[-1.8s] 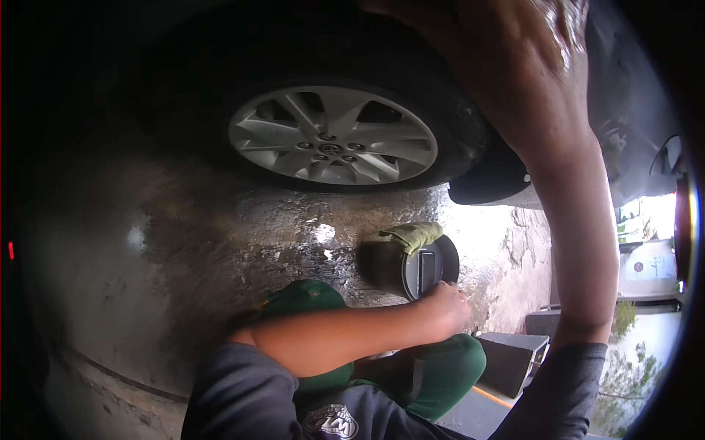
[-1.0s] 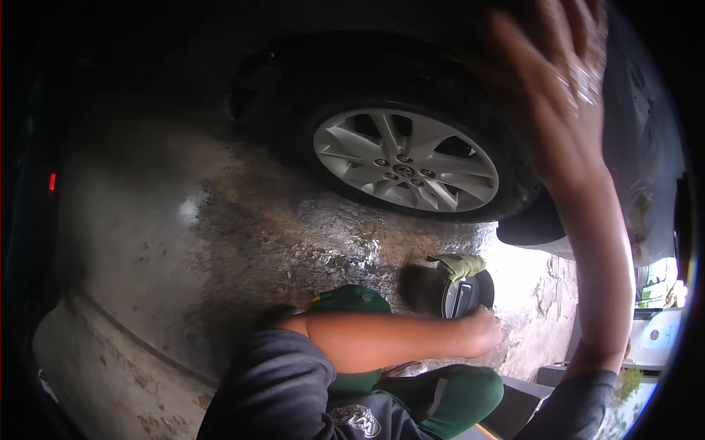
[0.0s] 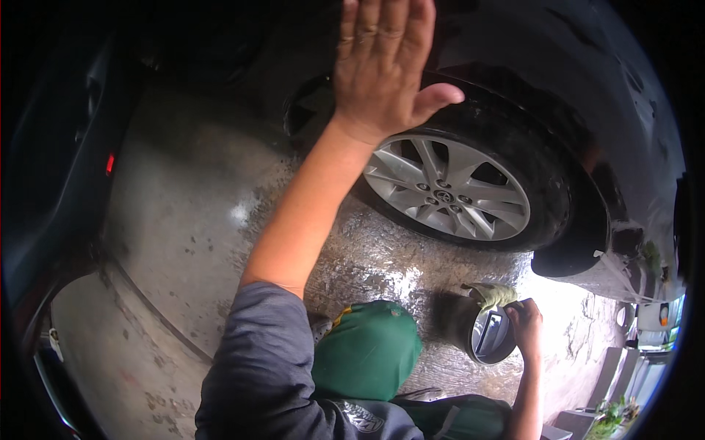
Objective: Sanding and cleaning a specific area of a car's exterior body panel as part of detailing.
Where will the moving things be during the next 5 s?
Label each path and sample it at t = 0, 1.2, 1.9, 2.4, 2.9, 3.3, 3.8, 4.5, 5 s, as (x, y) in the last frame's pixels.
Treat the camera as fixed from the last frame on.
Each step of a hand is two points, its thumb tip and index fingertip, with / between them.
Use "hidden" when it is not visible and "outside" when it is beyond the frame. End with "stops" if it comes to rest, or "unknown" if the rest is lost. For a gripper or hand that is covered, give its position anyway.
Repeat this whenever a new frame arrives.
left hand: (452, 82)/outside (559, 143)/(515, 64) (468, 328)/(466, 325) (464, 298)/(461, 299) (453, 330)/(453, 326) (476, 330)/(468, 326) (480, 332)/(470, 327) (481, 338)/(470, 331) (488, 342)/(478, 332)
right hand: (510, 311)/(518, 307) (474, 310)/(474, 307) (459, 309)/(460, 304) (471, 305)/(469, 298) (481, 315)/(481, 308) (479, 313)/(480, 309) (476, 311)/(480, 305) (487, 307)/(486, 303) (501, 310)/(501, 305)

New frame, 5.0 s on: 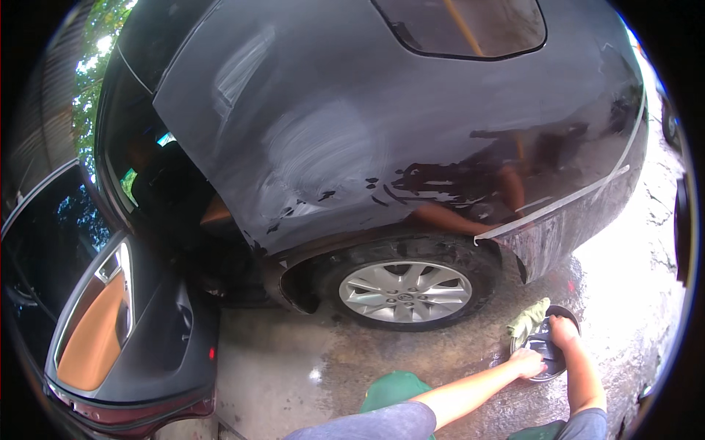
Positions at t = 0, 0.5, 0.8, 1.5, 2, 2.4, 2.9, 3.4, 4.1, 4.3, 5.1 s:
left hand: (545, 367)/(535, 365) (578, 348)/(568, 347) (581, 338)/(572, 343) (578, 341)/(569, 347) (574, 346)/(573, 332) (573, 346)/(577, 322) (571, 346)/(574, 326) (571, 340)/(571, 329) (568, 333)/(567, 329) (568, 334)/(569, 325) (568, 332)/(568, 323)
right hand: (554, 329)/(553, 324) (586, 319)/(585, 315) (589, 325)/(587, 323) (583, 347)/(583, 347) (576, 348)/(578, 348) (578, 338)/(579, 337) (580, 336)/(579, 334) (577, 334)/(582, 332) (572, 332)/(581, 334) (573, 333)/(581, 334) (578, 337)/(583, 329)

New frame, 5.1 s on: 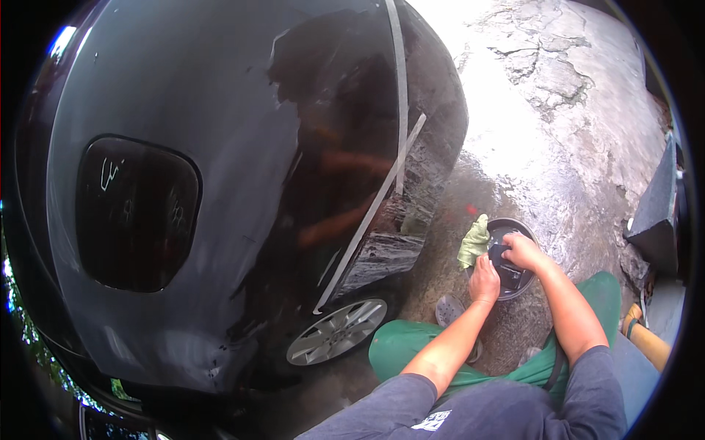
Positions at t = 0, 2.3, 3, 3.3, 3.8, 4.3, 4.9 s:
dark gray sandpaper pad: (498, 256) hidden (305, 79) (244, 229) (286, 154) (301, 136) (296, 135)
left hand: (491, 261)/(486, 253) outside/(407, 433) (218, 344)/(202, 322) (227, 345)/(196, 317) (225, 348)/(195, 320) unknown
right hand: (505, 258)/(506, 246) (469, 298)/(464, 287) (321, 143)/(325, 86) (265, 289)/(235, 261) (311, 208)/(277, 182) (300, 189)/(290, 146) (316, 177)/(284, 154)

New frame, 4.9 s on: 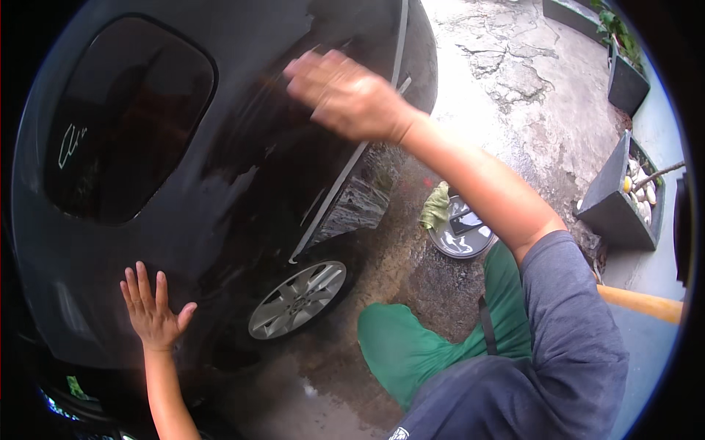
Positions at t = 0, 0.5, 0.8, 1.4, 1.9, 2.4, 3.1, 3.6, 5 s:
dark gray sandpaper pad: (308, 68) (256, 155) (245, 166) (321, 52) (307, 55) (224, 203) (405, 161) hidden hidden
right hand: (317, 110)/(294, 83) (301, 154)/(256, 148) (286, 183)/(246, 163) (348, 80)/(323, 47) (323, 98)/(296, 66) (261, 220)/(225, 212) (417, 179)/(402, 158) (461, 226)/(466, 219) (270, 220)/(222, 200)

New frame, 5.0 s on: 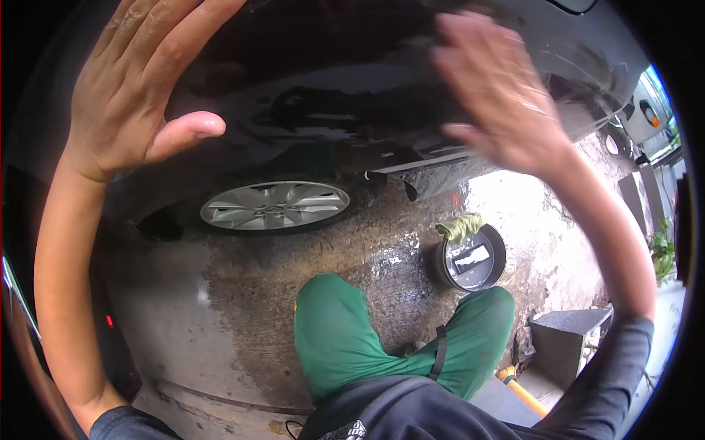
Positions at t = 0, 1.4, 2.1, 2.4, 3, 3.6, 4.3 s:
dark gray sandpaper pad: hidden hidden (265, 80) (262, 52) outside (407, 19) (392, 40)
left hand: (211, 115)/outside (228, 145)/outside (219, 148)/(229, 2) (227, 148)/(242, 1) unknown
right hand: (452, 125)/(429, 46) (438, 94)/(427, 10) (286, 103)/(244, 33) (348, 94)/(325, 11) (249, 91)/(221, 6) (417, 80)/outside (386, 135)/(354, 61)

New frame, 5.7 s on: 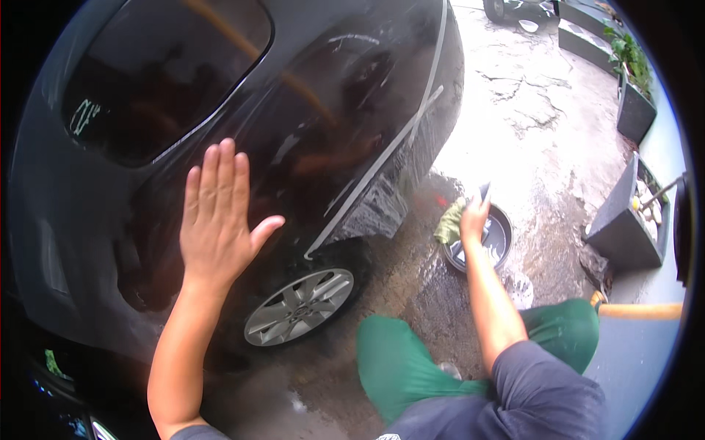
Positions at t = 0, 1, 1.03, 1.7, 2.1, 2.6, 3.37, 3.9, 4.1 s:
dark gray sandpaper pad: (483, 196) (480, 215) (481, 215) (477, 226) (470, 238) (472, 242) (459, 261) (449, 275) hidden
left hand: (280, 218)/(238, 151) (433, 47)/(428, 0) (434, 53)/(426, 4) (391, 99)/(387, 42) (409, 62)/(398, 9) (409, 89)/(401, 47) (599, 322)/(599, 304) (439, 280)/(442, 274) (441, 292)/(444, 284)
right hand: (472, 193)/(484, 184) (483, 211)/(484, 213) (483, 212)/(484, 213) (473, 223)/(479, 227) (464, 229)/(472, 233) (460, 230)/(468, 231) (458, 254)/(465, 250) (454, 278)/(450, 279) (444, 302)/(442, 300)

